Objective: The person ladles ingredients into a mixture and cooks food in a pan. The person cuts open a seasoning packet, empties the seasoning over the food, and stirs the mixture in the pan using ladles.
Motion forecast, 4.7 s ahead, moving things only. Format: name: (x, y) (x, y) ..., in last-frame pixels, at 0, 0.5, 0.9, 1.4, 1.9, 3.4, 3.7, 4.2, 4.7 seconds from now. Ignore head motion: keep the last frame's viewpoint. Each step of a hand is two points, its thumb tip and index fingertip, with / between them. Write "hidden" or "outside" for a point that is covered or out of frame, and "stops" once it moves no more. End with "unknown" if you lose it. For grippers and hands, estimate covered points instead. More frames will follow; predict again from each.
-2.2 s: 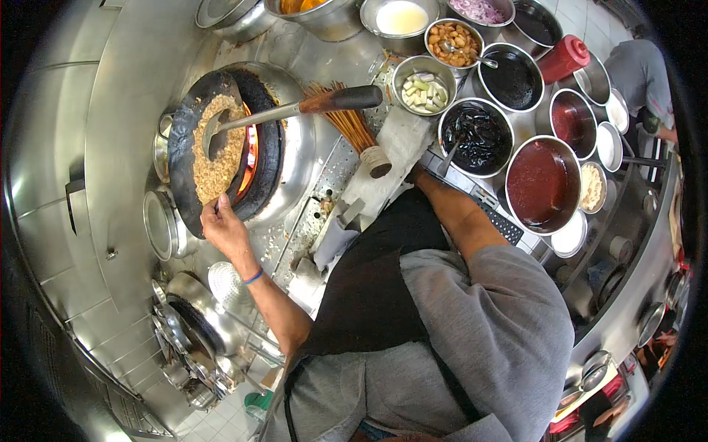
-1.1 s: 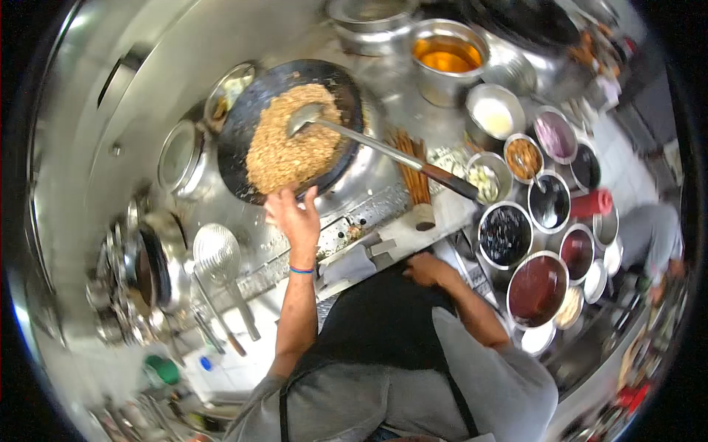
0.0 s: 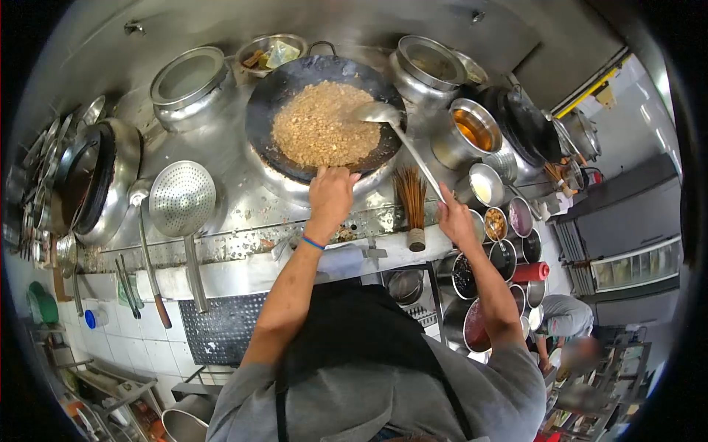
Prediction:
long metal ladle with wooden grip: (413, 155) (431, 129) (448, 84) (451, 81) (408, 91) (390, 134) (367, 120) (378, 135) (361, 125)
left hand: (357, 176)/(345, 181) (332, 212)/(333, 198) (248, 227)/(257, 249) (244, 228)/(250, 246) (355, 176)/(344, 180) stops
right hand: (440, 206)/(440, 183) (439, 161)/(433, 159) (445, 93)/(443, 95) (449, 89)/(452, 96) (416, 99)/(418, 108) (420, 162)/(409, 142) (398, 150)/(388, 130) (405, 165)/(395, 141) (390, 154)/(380, 131)

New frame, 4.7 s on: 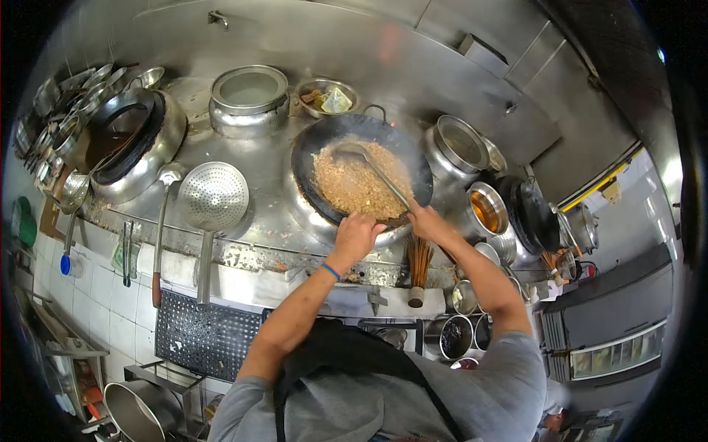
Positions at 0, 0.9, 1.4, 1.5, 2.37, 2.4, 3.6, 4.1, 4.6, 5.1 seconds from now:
long metal ladle with wooden grip: (392, 187) (389, 187) (389, 200) (389, 200) (400, 198) (408, 199) (414, 223) (442, 238) (427, 251) (394, 235)
left hand: (384, 227)/(372, 227) (383, 228)/(370, 227) (382, 227)/(371, 228) (382, 227)/(370, 228) (381, 227)/(371, 227) (381, 226)/(371, 227) (378, 244)/(362, 248) (377, 227)/(365, 228) (333, 257)/(337, 242) (286, 265)/(289, 259)
right hand: (413, 217)/(409, 195) (407, 218)/(405, 194) (385, 209)/(390, 195) (389, 212)/(386, 205) (428, 227)/(422, 201) (437, 229)/(431, 202) (438, 268)/(438, 244) (468, 276)/(464, 253) (455, 292)/(453, 270) (419, 274)/(415, 253)

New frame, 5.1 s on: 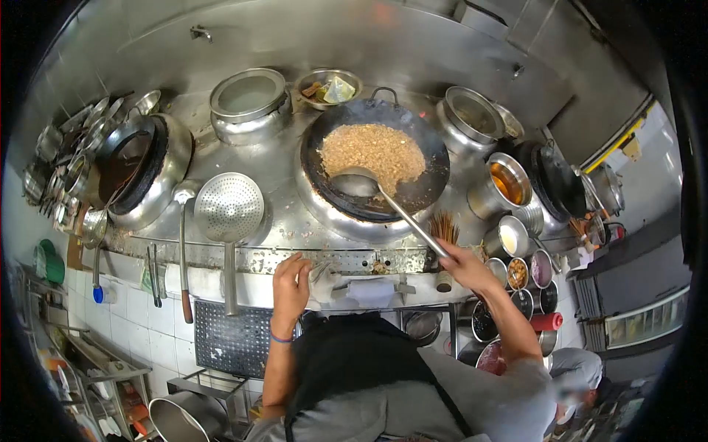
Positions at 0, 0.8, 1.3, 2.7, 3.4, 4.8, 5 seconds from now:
long metal ladle with wooden grip: (412, 223) (395, 157) (409, 147) (426, 190) (436, 173) (446, 179) (433, 203)
left hand: (306, 268)/(308, 261) (370, 238)/(375, 226) (399, 216)/(382, 214) (409, 215)/(395, 219) (407, 217)/(394, 220) (400, 215)/(383, 220) (399, 216)/(381, 223)
right hand: (442, 261)/(436, 239) (431, 180)/(414, 159) (437, 169)/(426, 150) (429, 222)/(434, 207) (436, 192)/(439, 175) (465, 231)/(466, 205) (453, 235)/(452, 213)

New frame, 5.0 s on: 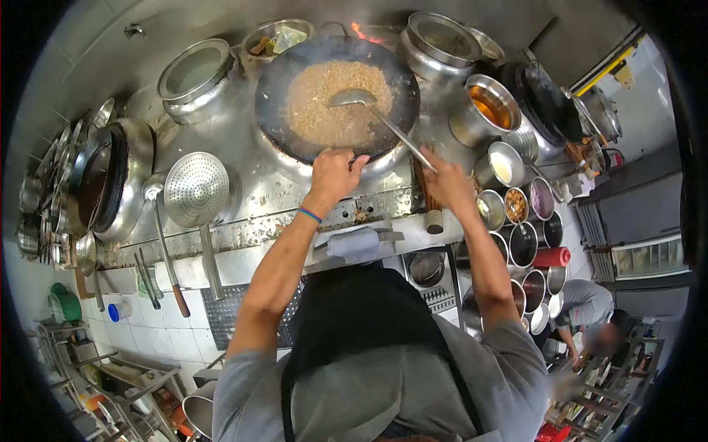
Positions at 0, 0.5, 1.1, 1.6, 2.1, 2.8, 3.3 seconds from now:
long metal ladle with wooden grip: (402, 137) (420, 148) (421, 117) (397, 107) (397, 107) hidden hidden
left hand: (366, 158)/(348, 169) (368, 156)/(350, 167) (364, 204)/(366, 195) (325, 332)/(324, 329) (303, 368)/(303, 364) (303, 402)/(305, 399) (373, 355)/(376, 351)
right hand: (433, 171)/(427, 145) (442, 200)/(444, 175) (439, 145)/(438, 128) (354, 113)/(355, 111) (335, 109)/(339, 100) outside outside

